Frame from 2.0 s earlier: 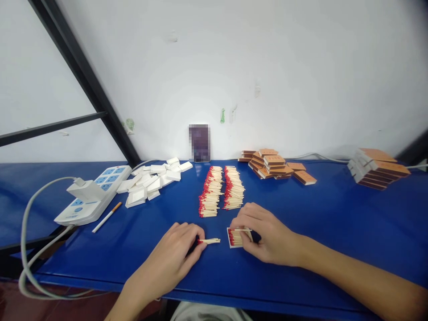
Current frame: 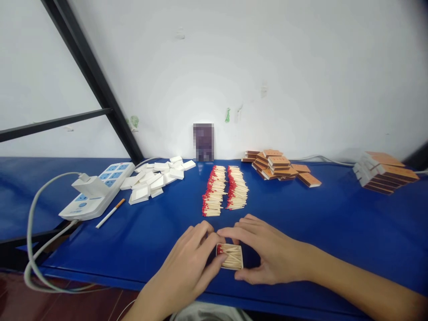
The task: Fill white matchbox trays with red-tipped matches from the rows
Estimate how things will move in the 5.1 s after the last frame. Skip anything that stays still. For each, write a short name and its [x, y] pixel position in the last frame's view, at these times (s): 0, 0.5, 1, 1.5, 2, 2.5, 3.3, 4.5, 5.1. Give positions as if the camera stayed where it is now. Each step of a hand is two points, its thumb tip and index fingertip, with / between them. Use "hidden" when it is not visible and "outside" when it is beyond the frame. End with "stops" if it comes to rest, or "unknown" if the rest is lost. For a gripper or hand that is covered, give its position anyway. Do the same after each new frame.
white matchbox tray: [229, 257] [230, 247] [227, 239] [233, 236] [225, 249] [229, 237] [230, 237] [231, 253] [230, 260]
small bunch of red-tipped matches: [227, 253] [211, 238] [211, 236] [210, 231] [224, 246] hidden hidden hidden hidden
pair of red-tipped matches: hidden hidden hidden [202, 278] [202, 278] [202, 278] [208, 244] [233, 251] hidden
left hand: [220, 252]/[222, 251] [209, 241]/[210, 241] [206, 235]/[209, 242] [205, 232]/[208, 238] [216, 245]/[222, 241] [196, 248]/[206, 242] [199, 244]/[200, 249] [221, 250]/[224, 256] [222, 255]/[227, 260]
right hand: [237, 279]/[219, 237] [237, 263]/[228, 248] [238, 250]/[222, 240] [240, 247]/[230, 230] [231, 266]/[224, 242] [236, 252]/[226, 234] [237, 251]/[226, 229] [237, 265]/[227, 242] [235, 278]/[234, 257]

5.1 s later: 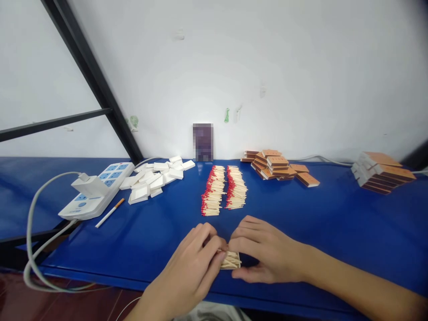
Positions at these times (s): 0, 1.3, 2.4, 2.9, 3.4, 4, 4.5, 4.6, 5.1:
white matchbox tray: [228, 259] [227, 245] [228, 242] [228, 241] [228, 240] [228, 241] [230, 243] stops
left hand: [220, 254]/[225, 259] [219, 255]/[220, 253] [220, 250]/[226, 244] [219, 250]/[226, 246] [220, 250]/[232, 235] [219, 251]/[230, 246] [219, 252]/[230, 250] stops
right hand: [233, 277]/[232, 256] [234, 259]/[230, 247] [236, 252]/[232, 244] [237, 251]/[234, 248] [237, 250]/[234, 247] [237, 250]/[234, 248] [246, 218]/[238, 213] [246, 215]/[237, 211] [243, 219]/[234, 216]

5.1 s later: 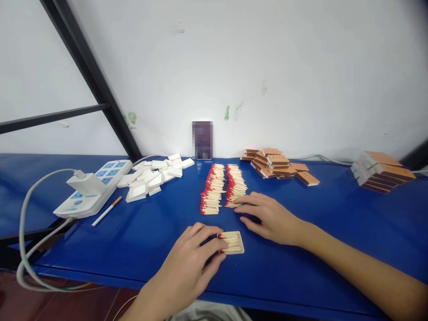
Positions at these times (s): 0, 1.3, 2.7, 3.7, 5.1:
small bunch of red-tipped matches: [234, 207] [236, 213] [238, 214] stops
right hand: [243, 218]/[233, 215] [243, 218]/[239, 219] [241, 221]/[233, 218] [240, 217]/[240, 221] [242, 216]/[237, 215]

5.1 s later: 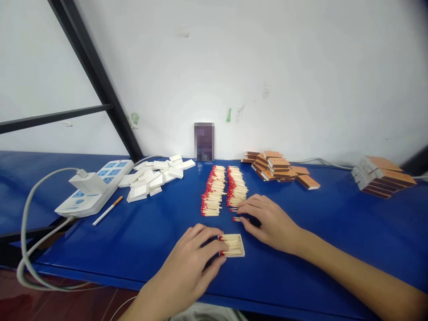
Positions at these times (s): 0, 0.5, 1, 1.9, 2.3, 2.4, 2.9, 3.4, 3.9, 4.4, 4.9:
left hand: [221, 256]/[229, 253] [221, 256]/[229, 253] [221, 256]/[229, 254] [221, 256]/[228, 255] [222, 256]/[229, 255] [222, 256]/[230, 255] [221, 257]/[229, 255] [221, 257]/[229, 254] [221, 257]/[232, 248] [222, 257]/[235, 239] [221, 256]/[234, 240]
right hand: [242, 218]/[237, 217] [242, 219]/[236, 217] [242, 219]/[236, 218] [242, 222]/[232, 221] [241, 223]/[233, 223] [241, 222]/[233, 223] [242, 220]/[235, 220] [243, 220]/[233, 217] [243, 222]/[232, 216] [242, 221]/[230, 214] [243, 222]/[230, 213]

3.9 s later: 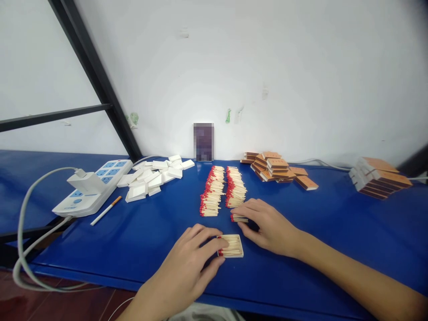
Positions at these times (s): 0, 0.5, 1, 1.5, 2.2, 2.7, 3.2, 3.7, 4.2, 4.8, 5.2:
left hand: [220, 257]/[231, 248] [220, 257]/[233, 239] [220, 257]/[233, 240] [220, 257]/[233, 243] [219, 256]/[232, 244] [219, 258]/[232, 246] [220, 256]/[234, 242] [219, 258]/[233, 244] [219, 256]/[233, 243] [219, 256]/[232, 243] [219, 257]/[232, 239]
right hand: [242, 222]/[231, 217] [241, 221]/[229, 214] [242, 222]/[228, 213] [243, 221]/[235, 213] [241, 221]/[236, 223] [240, 222]/[237, 220] [242, 223]/[240, 226] [241, 224]/[240, 223] [242, 225]/[242, 229] [244, 227]/[246, 228] [245, 227]/[245, 228]

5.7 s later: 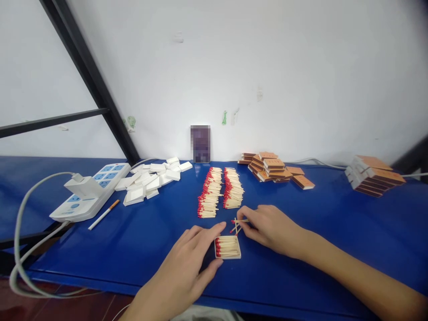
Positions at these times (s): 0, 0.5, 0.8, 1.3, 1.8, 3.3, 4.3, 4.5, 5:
white matchbox tray: [228, 247] [231, 258] [230, 258] [230, 255] stops
small bunch of red-tipped matches: [240, 223] [233, 247] [231, 251] [230, 251] [230, 253] hidden hidden hidden hidden
pair of red-tipped matches: [236, 228] [236, 228] [236, 228] [236, 228] [236, 228] [236, 227] [231, 244] [231, 247] [229, 247]
left hand: [216, 258]/[225, 225] [219, 272]/[230, 239] [221, 270]/[231, 245] [223, 270]/[229, 262] [221, 269]/[227, 272] [217, 262]/[221, 253] [220, 266]/[230, 261] [220, 265]/[229, 260] [219, 265]/[227, 268]
right hand: [243, 222]/[241, 222] [235, 256]/[236, 261] [237, 261]/[239, 265] [235, 255]/[239, 258] [234, 253]/[234, 256] [239, 225]/[239, 229] [234, 251]/[233, 250] [235, 252]/[235, 255] [237, 263]/[238, 267]

